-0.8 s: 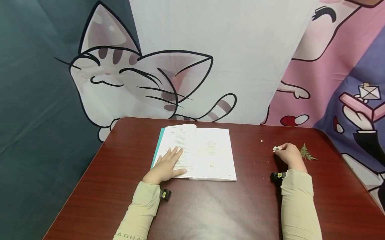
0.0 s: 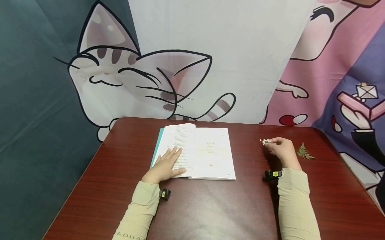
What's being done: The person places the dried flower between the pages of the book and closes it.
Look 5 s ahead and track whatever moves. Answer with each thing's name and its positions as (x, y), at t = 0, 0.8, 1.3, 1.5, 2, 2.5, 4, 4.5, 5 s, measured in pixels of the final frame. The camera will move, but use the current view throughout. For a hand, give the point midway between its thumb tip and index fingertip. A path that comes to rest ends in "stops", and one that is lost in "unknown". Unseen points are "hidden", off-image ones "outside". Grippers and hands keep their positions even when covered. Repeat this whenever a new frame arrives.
white dried daisy: (265, 142) (253, 139) (245, 137) (241, 136) (230, 138) (215, 141) (200, 147) stops
right hand: (267, 144) (254, 140) (247, 138) (243, 137) (230, 139) (216, 142) (201, 145) (202, 145) (220, 150)

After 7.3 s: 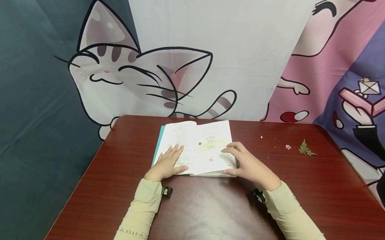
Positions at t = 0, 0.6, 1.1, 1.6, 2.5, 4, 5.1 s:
right hand: (223, 162) (230, 143) (216, 140) (200, 146) (190, 146) (191, 147) (232, 141)

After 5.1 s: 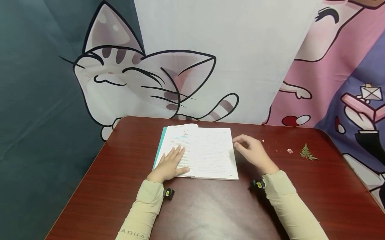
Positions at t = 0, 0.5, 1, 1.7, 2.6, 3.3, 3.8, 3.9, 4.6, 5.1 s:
small pink dried flower: (290, 151) hidden hidden (288, 151) (287, 150) (278, 145) (267, 143) (264, 143) (246, 144) (232, 145)
right hand: (234, 143) (264, 141) (288, 145) (291, 152) (287, 152) (278, 146) (268, 143) (265, 143) (248, 144) (234, 145)

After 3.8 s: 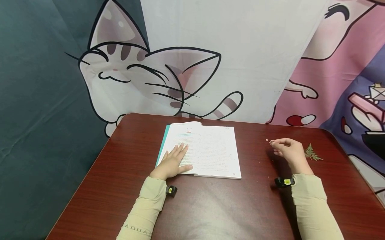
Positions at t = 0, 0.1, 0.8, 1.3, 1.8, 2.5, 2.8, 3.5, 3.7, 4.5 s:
small pink dried flower: (271, 142) (268, 142) (249, 143) (236, 143) (222, 143) (210, 143) (205, 141) stops
right hand: (272, 143) (270, 143) (252, 143) (237, 144) (224, 145) (212, 144) (207, 143) (205, 142) (205, 142) (212, 142)

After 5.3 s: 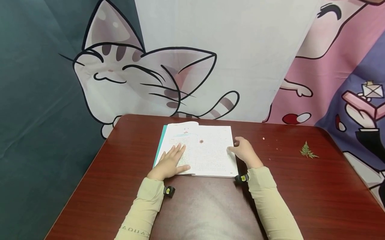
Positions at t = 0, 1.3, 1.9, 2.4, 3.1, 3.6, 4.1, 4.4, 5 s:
right hand: (232, 144) (231, 142) (233, 138) (222, 137) (201, 143) (197, 144) stops

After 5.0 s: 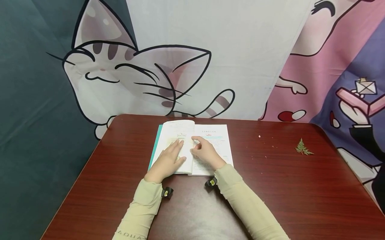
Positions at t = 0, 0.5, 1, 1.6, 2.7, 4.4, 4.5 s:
right hand: (191, 144) (191, 144) (193, 146) (220, 142) (279, 136) (303, 150) (303, 150)

